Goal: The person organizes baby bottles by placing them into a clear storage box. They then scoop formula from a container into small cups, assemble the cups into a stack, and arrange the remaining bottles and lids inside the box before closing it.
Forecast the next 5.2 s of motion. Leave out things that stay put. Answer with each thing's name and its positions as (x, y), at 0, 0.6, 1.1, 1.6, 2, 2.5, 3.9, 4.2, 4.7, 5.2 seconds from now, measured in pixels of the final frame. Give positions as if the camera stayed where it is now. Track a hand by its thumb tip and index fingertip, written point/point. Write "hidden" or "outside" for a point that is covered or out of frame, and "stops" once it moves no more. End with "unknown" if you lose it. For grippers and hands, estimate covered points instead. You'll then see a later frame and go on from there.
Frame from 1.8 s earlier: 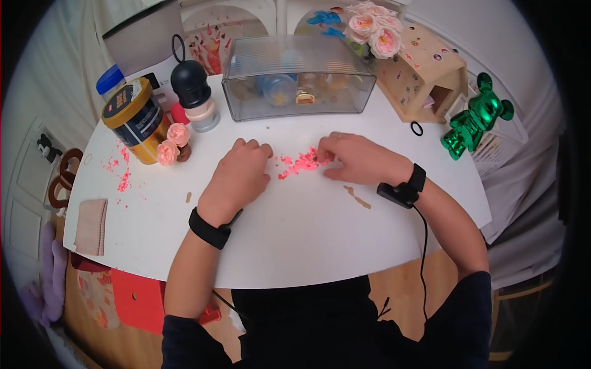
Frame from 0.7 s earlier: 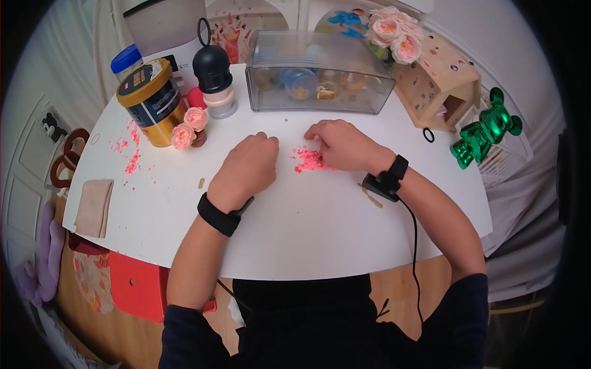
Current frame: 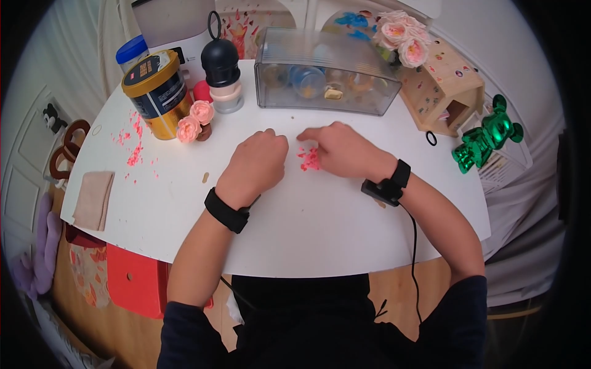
pile of pink confetti bits: (310, 160) (318, 161) (312, 162) (316, 162) (320, 163) (327, 163) stops
pile of pink confetti bits: (134, 143) (134, 143) (134, 143) (134, 143) (134, 143) (134, 143) (132, 131) (131, 122) (132, 138) (128, 139)
left hand: (274, 164)/(274, 153) (277, 162)/(274, 155) (277, 160)/(274, 155) (279, 159)/(275, 156) (292, 166)/(296, 157) (313, 169)/(311, 144) (155, 177)/(145, 182) (152, 156)/(148, 154) (115, 191)/(125, 184) (101, 201)/(110, 200)
right hand: (326, 150)/(303, 139) (323, 142)/(304, 136) (318, 157)/(309, 151) (340, 154)/(328, 146) (347, 160)/(332, 151) (356, 164)/(352, 159) (368, 160)/(370, 159) (371, 159)/(372, 160) (370, 175)/(366, 154) (369, 178)/(364, 150)

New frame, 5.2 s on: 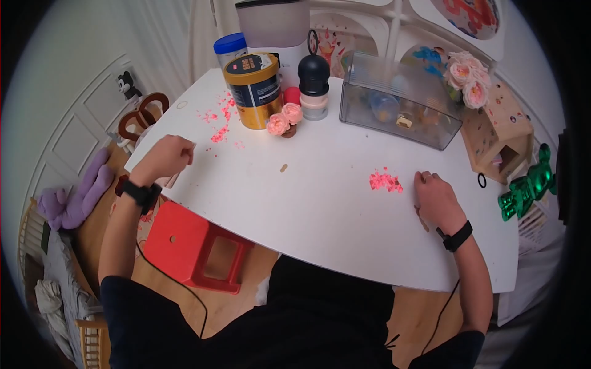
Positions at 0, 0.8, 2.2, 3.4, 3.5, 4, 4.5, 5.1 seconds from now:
left hand: (181, 161)/(189, 164) (205, 155)/(210, 162) (220, 94)/(224, 91) (228, 89)/(232, 89) (236, 90)/(240, 84) (224, 99)/(230, 97) (223, 105)/(233, 103) (226, 106)/(233, 99)

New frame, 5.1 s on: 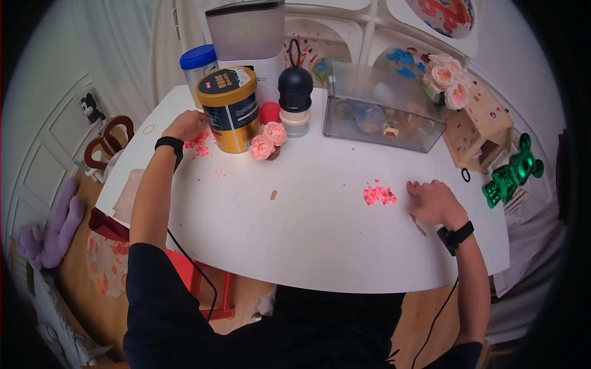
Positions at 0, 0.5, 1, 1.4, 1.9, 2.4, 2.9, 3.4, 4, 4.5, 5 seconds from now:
left hand: (198, 128)/(205, 119) (218, 122)/(220, 112) (196, 132)/(206, 127) (183, 136)/(196, 130) (180, 142)/(197, 137) (185, 150)/(201, 141) (195, 155)/(209, 143) (197, 153)/(211, 139) (183, 151)/(193, 153) (210, 161)/(214, 169) (214, 163)/(216, 174)

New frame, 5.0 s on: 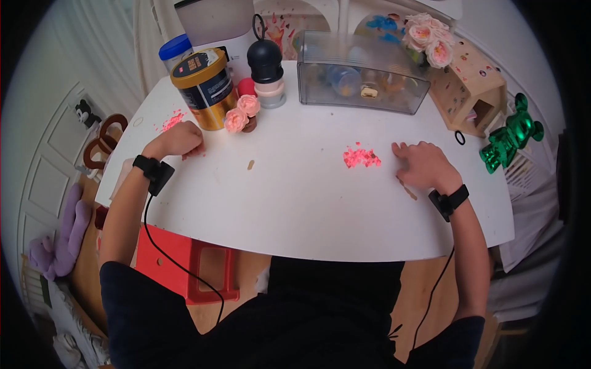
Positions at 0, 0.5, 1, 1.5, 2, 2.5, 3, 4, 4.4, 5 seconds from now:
pile of pink confetti bits: (174, 119) (174, 117) (170, 121) (170, 121) (171, 123) (172, 126) (174, 120) (175, 121) (174, 121) (186, 124)
left hand: (195, 141)/(198, 153) (194, 143)/(191, 140) (199, 143)/(200, 146) (198, 140)/(206, 141) (178, 127)/(187, 127) (201, 158)/(207, 162) (180, 140)/(186, 143) (177, 141)/(177, 146) (177, 146)/(181, 147) (181, 134)/(188, 136)

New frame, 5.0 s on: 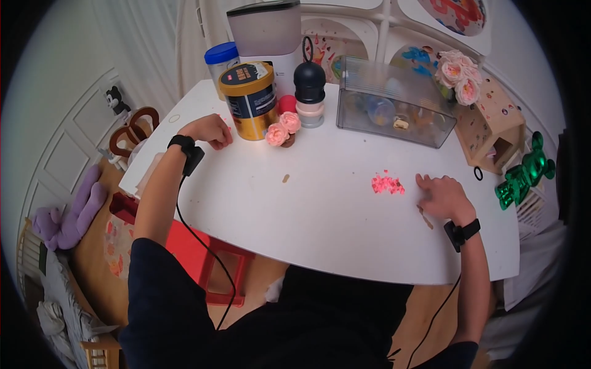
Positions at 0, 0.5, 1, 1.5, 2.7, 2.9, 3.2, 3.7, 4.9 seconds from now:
pile of pink confetti bits: (228, 130) (209, 131) (208, 131) (211, 132) (213, 133) (214, 131) (217, 130) (218, 129) (214, 131)
left hand: (219, 138)/(226, 141) (221, 119)/(230, 123) (213, 112)/(218, 118) (211, 117)/(215, 114) (213, 122)/(225, 116) (209, 122)/(220, 119) (208, 125)/(224, 122) (214, 126)/(223, 126) (199, 136)/(220, 129)

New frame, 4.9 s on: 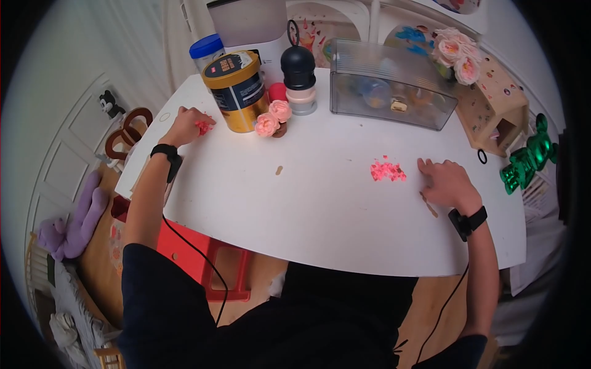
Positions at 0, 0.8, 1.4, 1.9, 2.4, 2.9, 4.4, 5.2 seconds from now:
pile of pink confetti bits: (387, 171) (387, 171) (387, 171) (387, 171) (387, 171) (387, 171) (387, 171) (400, 174)
left hand: (189, 133)/(210, 124) (192, 126)/(208, 124) (183, 129)/(191, 136) (185, 117)/(194, 122) (178, 116)/(178, 123) (185, 100)/(194, 105) (363, 172)/(374, 156) (394, 177)/(397, 168)
right hand: (432, 192)/(422, 165) (432, 192)/(423, 165) (432, 192)/(422, 165) (432, 190)/(423, 164) (430, 191)/(422, 163) (430, 192)/(423, 167) (428, 197)/(424, 168) (426, 163)/(424, 149)

